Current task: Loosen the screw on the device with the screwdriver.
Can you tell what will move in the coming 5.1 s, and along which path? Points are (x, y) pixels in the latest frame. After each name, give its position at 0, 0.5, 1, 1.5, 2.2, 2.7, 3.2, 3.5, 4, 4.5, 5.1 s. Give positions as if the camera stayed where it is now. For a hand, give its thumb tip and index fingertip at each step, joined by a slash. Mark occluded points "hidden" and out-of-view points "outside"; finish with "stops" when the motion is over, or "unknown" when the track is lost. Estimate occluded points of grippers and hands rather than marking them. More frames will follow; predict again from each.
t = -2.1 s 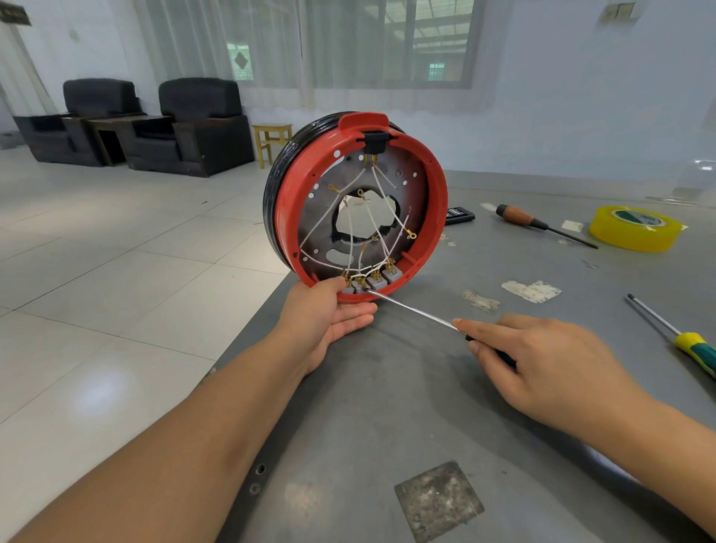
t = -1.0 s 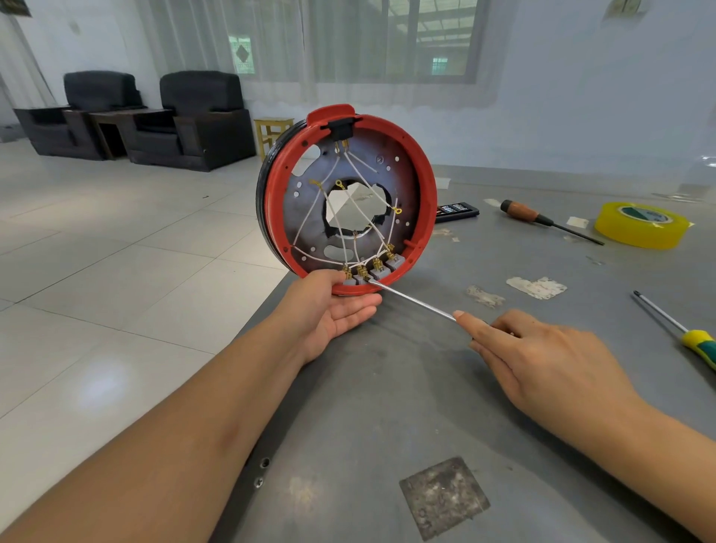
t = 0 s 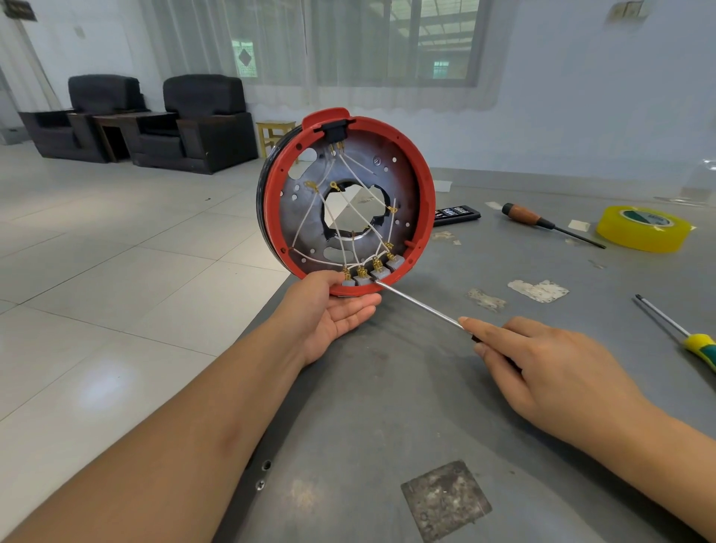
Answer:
round red and black appliance housing: (347, 204) (361, 205) (372, 205) (375, 206) (350, 200) (356, 202) (378, 209) (375, 211) (361, 209) (371, 212) (369, 212)
teal and black screwdriver: (469, 331) (473, 331) (481, 331) (483, 332) (470, 330) (472, 332) (468, 340) (467, 339) (475, 338) (482, 331) (481, 331)
left hand: (346, 281)/(359, 285) (348, 279)/(358, 285) (350, 278)/(358, 283) (352, 278)/(359, 285) (348, 278)/(362, 283) (348, 274)/(363, 281) (339, 259)/(365, 289) (334, 268)/(356, 295) (345, 294)/(363, 301) (354, 288)/(363, 301) (353, 292)/(361, 302)
right hand: (486, 345)/(461, 318) (490, 341)/(462, 318) (497, 340)/(469, 318) (500, 337)/(473, 318) (485, 341)/(461, 316) (485, 336)/(463, 314) (483, 347)/(454, 325) (480, 346)/(451, 323) (485, 347)/(456, 323) (495, 337)/(463, 319) (494, 338)/(463, 319)

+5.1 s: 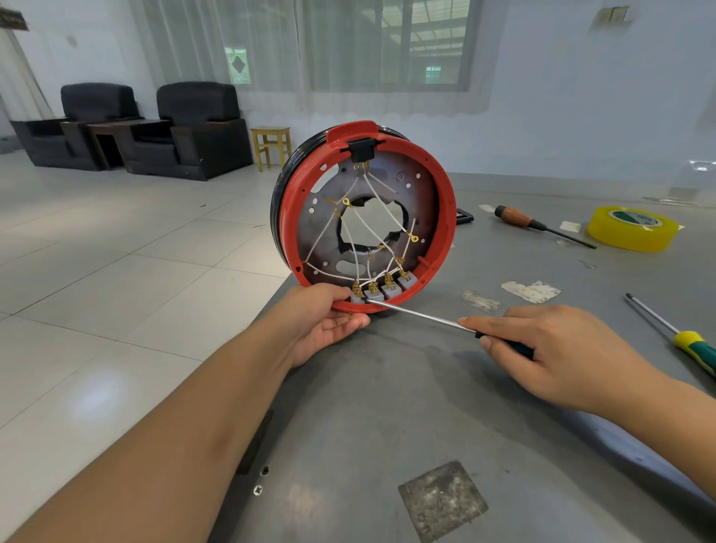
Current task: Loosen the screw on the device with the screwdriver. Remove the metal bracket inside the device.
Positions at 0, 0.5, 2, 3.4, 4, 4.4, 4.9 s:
round red and black appliance housing: (364, 217) (357, 215) (345, 215) (398, 226) (396, 260) (392, 283) (390, 299)
teal and black screwdriver: (474, 333) (470, 339) (471, 338) (587, 329) stops
left hand: (348, 296)/(357, 306) (348, 297)/(361, 307) (345, 294)/(359, 302) (376, 285)/(381, 317) (413, 325)/(405, 295) (409, 326)/(410, 308) (414, 330)/(415, 315)
right hand: (488, 339)/(457, 321) (482, 344)/(455, 324) (483, 345)/(456, 322) (453, 275)/(480, 232) (449, 283)/(460, 275) (452, 282)/(463, 309) (456, 298)/(471, 318)

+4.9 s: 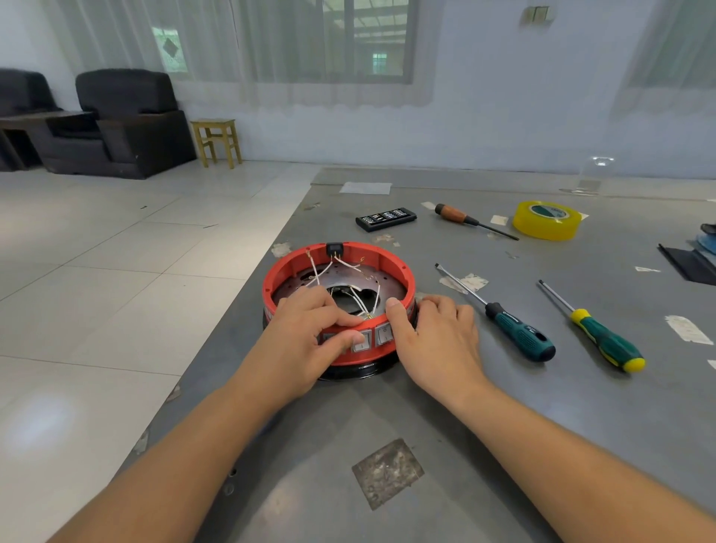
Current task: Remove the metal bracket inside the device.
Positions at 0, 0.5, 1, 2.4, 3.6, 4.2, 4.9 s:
white wire bracket with brass terminals: hidden (355, 301) (357, 298) (373, 267) (401, 249) (519, 243) (512, 255)
left hand: (360, 332)/(361, 319) (318, 307)/(330, 309) (313, 305)/(328, 293) (345, 269)/(345, 276) (381, 260)/(385, 252) (447, 293)/(434, 274) (452, 290)/(438, 277)
right hand: (394, 301)/(412, 314) (355, 308)/(374, 319) (363, 280)/(367, 294) (382, 254)/(379, 271) (406, 255)/(403, 253) (527, 251)/(529, 250) (520, 250)/(525, 264)

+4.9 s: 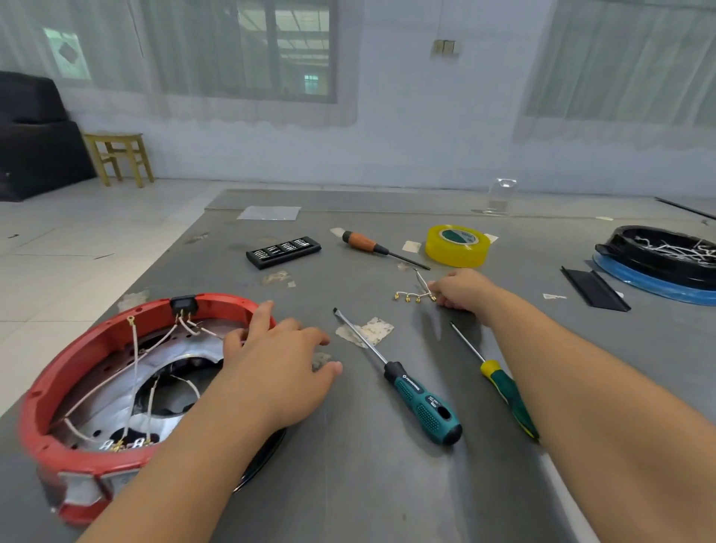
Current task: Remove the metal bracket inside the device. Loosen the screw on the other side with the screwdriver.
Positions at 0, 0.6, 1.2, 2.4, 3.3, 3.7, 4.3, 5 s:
round red and black appliance housing: (151, 397) (164, 411) (153, 410) (147, 342) (174, 286) (144, 280) (126, 288) (86, 289)
teal and black screwdriver: (399, 377) (399, 377) (399, 377) (399, 377) (399, 377) (399, 377) (384, 373) (303, 403)
left hand: (340, 353)/(329, 331) (145, 346)/(174, 356) (107, 406)/(153, 383) (58, 419)/outside (192, 392)/(212, 372) (175, 401)/(180, 364) (164, 392)/(162, 372) (105, 392)/(115, 358)
right hand: (429, 285)/(436, 299) (251, 334)/(281, 319) (257, 355)/(253, 368) (241, 372)/(273, 309) (221, 358)/(284, 309) (242, 394)/(267, 335) (386, 379)/(405, 376) (313, 426)/(314, 404)

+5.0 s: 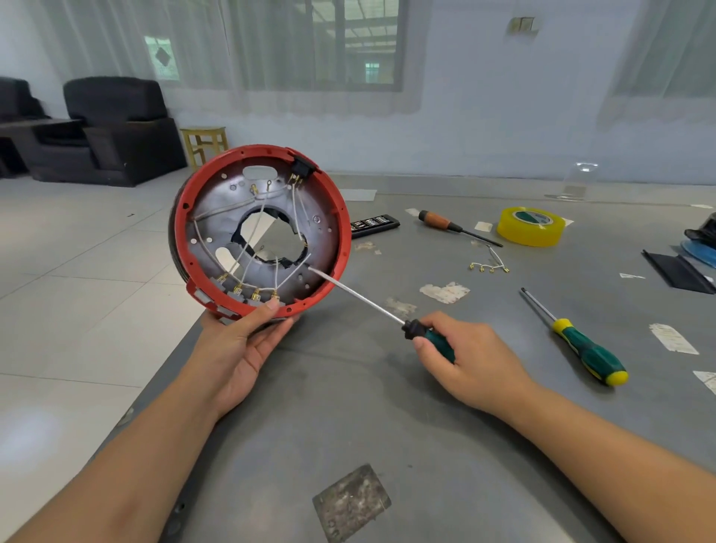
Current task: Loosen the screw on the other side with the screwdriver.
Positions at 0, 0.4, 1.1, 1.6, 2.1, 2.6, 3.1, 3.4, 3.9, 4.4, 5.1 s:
round red and black appliance housing: (261, 235) (277, 232) (290, 231) (292, 230) (296, 229) (296, 227) (276, 230) (274, 234) (266, 234) (274, 236) (292, 241)
teal and black screwdriver: (408, 327) (407, 331) (410, 322) (407, 320) (408, 320) (404, 329) (393, 336) (392, 339) (386, 342) (385, 345) (402, 338)
left hand: (277, 303)/(270, 288) (285, 318)/(269, 287) (291, 327)/(265, 286) (290, 328)/(261, 285) (292, 332)/(259, 284) (295, 331)/(254, 281) (289, 320)/(255, 285) (289, 317)/(258, 287) (291, 307)/(266, 290) (286, 302)/(267, 290) (276, 307)/(273, 307)
right hand: (420, 340)/(415, 331) (420, 345)/(414, 329) (434, 328)/(423, 311) (431, 331)/(423, 309) (433, 329)/(423, 308) (425, 342)/(414, 325) (409, 355)/(403, 335) (409, 360)/(403, 340) (403, 362)/(402, 344) (400, 360)/(400, 347) (418, 359)/(414, 336)

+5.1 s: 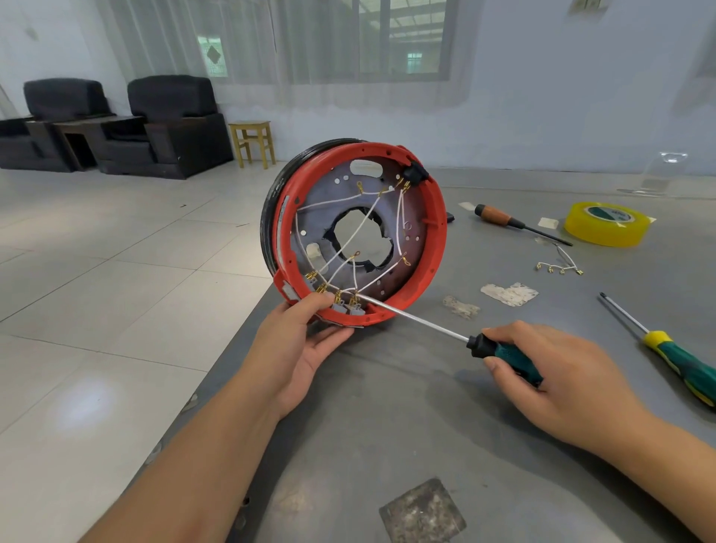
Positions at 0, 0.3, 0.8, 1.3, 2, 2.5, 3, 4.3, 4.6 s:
round red and black appliance housing: (354, 233) (358, 233) (371, 235) (374, 234) (360, 232) (359, 232) (359, 232) (333, 227) (328, 225)
teal and black screwdriver: (474, 343) (472, 349) (471, 350) (473, 346) (465, 345) (467, 342) (471, 345) (448, 355) (444, 355)
left hand: (335, 301)/(331, 301) (338, 312)/(321, 287) (341, 319)/(330, 293) (344, 318)/(332, 291) (335, 309)/(328, 295) (334, 310)/(331, 300) (335, 313)/(327, 298) (329, 309)/(321, 300) (327, 305)/(321, 296)
right hand: (491, 366)/(486, 341) (495, 369)/(484, 345) (493, 366)/(480, 345) (492, 360)/(477, 342) (488, 366)/(477, 339) (489, 353)/(483, 330) (494, 362)/(480, 336) (466, 377)/(462, 353) (463, 379)/(460, 355)

